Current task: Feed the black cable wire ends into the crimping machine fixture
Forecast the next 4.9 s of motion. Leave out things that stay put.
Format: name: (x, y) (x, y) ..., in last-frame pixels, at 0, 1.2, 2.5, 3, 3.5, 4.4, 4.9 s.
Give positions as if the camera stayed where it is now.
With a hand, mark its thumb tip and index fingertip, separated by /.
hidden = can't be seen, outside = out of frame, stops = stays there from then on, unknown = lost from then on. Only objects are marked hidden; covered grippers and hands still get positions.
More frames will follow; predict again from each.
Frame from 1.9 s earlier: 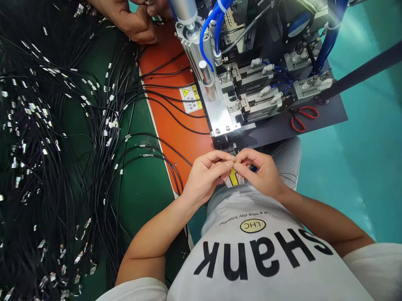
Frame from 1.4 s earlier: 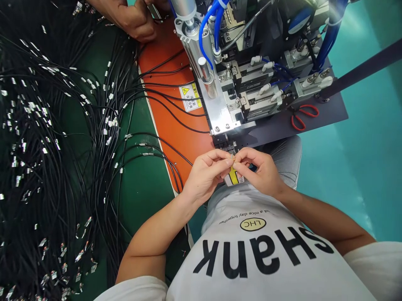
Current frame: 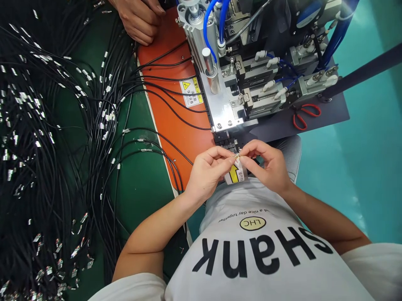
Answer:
black cable with metal plug: (160, 135) (161, 136) (163, 137) (166, 124) (167, 119) stops
left hand: (237, 158)/(233, 161) (237, 158)/(234, 162) (240, 163)/(238, 164) (228, 161)/(231, 154) (219, 148)/(229, 142) (221, 148)/(231, 142) (224, 149)/(231, 142)
right hand: (242, 158)/(243, 160) (244, 157)/(244, 161) (244, 158)/(244, 162) (243, 149)/(244, 153) (235, 136)/(239, 139) stops

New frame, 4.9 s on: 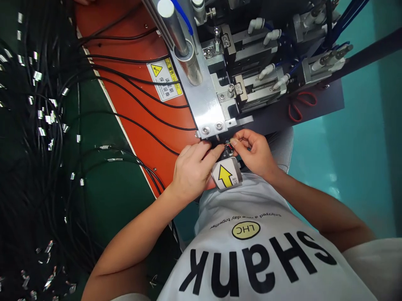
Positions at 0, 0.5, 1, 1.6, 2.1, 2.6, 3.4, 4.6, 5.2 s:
right hand: (230, 141)/(234, 145) (230, 141)/(234, 144) (229, 141)/(233, 144) (228, 142)/(231, 144) (226, 141)/(231, 144) (228, 140)/(232, 143) (233, 142)/(234, 145) (237, 145)/(236, 150) (233, 138)/(235, 145)

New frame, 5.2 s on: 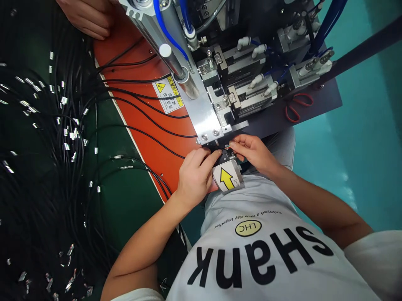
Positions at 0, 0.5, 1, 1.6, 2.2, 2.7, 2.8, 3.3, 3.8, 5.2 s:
black cable with metal plug: (148, 135) (143, 132) (148, 122) stops
black cable with metal plug: (139, 168) (139, 168) (139, 168) (125, 158) (126, 157) (142, 164) (145, 165) (137, 147) stops
left hand: (211, 161)/(222, 152) (198, 177)/(205, 161) (187, 167)/(193, 146) (167, 242)/(170, 241) (156, 192)/(164, 185) (214, 193)/(222, 185) (215, 190)/(222, 182) (219, 183)/(225, 178) (222, 183)/(225, 177) (222, 176)/(221, 176)
right hand: (230, 142)/(234, 148) (231, 141)/(232, 151) (249, 151)/(246, 154) unknown

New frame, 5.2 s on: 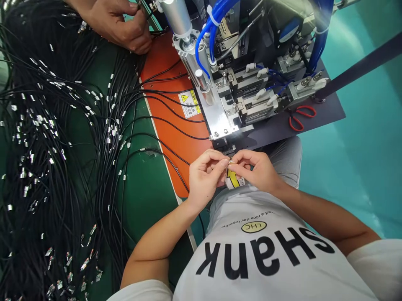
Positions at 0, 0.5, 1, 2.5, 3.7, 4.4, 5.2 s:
black cable with metal plug: (162, 143) (162, 145) (162, 146) (168, 136) stops
left hand: (228, 161)/(227, 163) (228, 162)/(230, 161) (229, 163)/(227, 163) (223, 156)/(230, 149) stops
right hand: (228, 168)/(234, 168) (232, 164)/(233, 166) (231, 166)/(232, 169) (235, 145)/(237, 148) stops

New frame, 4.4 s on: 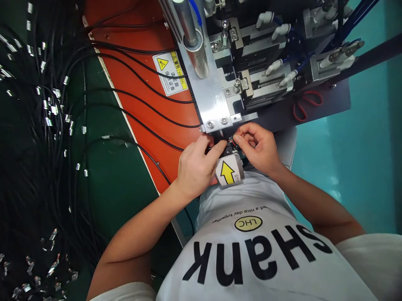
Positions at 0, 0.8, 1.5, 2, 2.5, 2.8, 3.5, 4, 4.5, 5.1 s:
black cable with metal plug: (141, 124) (142, 124) (140, 119) (144, 121) (143, 120) (141, 118) (141, 119) (139, 117) (143, 105) (143, 105)
black cable with metal plug: (139, 147) (139, 147) (139, 147) (139, 147) (139, 147) (139, 147) (139, 147) (139, 147) (143, 148) (119, 147)
left hand: (217, 152)/(224, 142) (218, 153)/(224, 142) (216, 155)/(225, 143) (216, 154)/(226, 142) (216, 154)/(226, 143) (216, 152)/(227, 142) (199, 167)/(211, 150) (200, 169)/(210, 151) (191, 228)/(193, 225) (184, 196)/(182, 199)
right hand: (234, 137)/(236, 140) (234, 135)/(236, 138) (233, 135)/(237, 139) (236, 145)/(235, 147) (237, 137)/(237, 142) (234, 135)/(236, 141) (234, 135)/(238, 142) (246, 140)/(243, 146) (263, 150)/(260, 153) (230, 191)/(225, 175)

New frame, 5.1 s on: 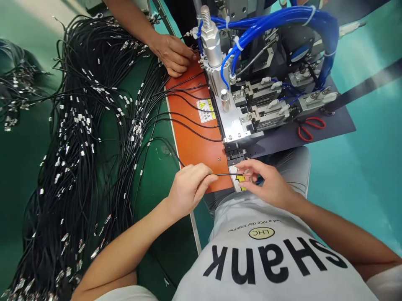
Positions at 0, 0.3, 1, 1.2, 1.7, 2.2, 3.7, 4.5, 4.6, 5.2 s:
black cable with metal plug: (173, 150) (178, 147) (178, 147) (178, 152) (179, 152) (179, 148) (179, 152) (180, 153) (179, 156) (184, 142)
left hand: (212, 177)/(210, 181) (219, 174)/(217, 175) (236, 171)/(241, 168) (236, 170)/(239, 167) (238, 171)/(240, 167) (242, 166)/(240, 166) (241, 163)/(237, 166) (243, 168)/(241, 169) (242, 170)/(242, 169) (233, 155)/(239, 150)
right hand: (243, 180)/(239, 168) (243, 169)/(241, 170) (251, 164)/(247, 164) (251, 172)/(242, 166) (243, 168)/(244, 168) (242, 168)/(244, 170) (242, 167)/(243, 172) (244, 163)/(245, 168) (245, 165)/(247, 169) (245, 146)/(248, 149)

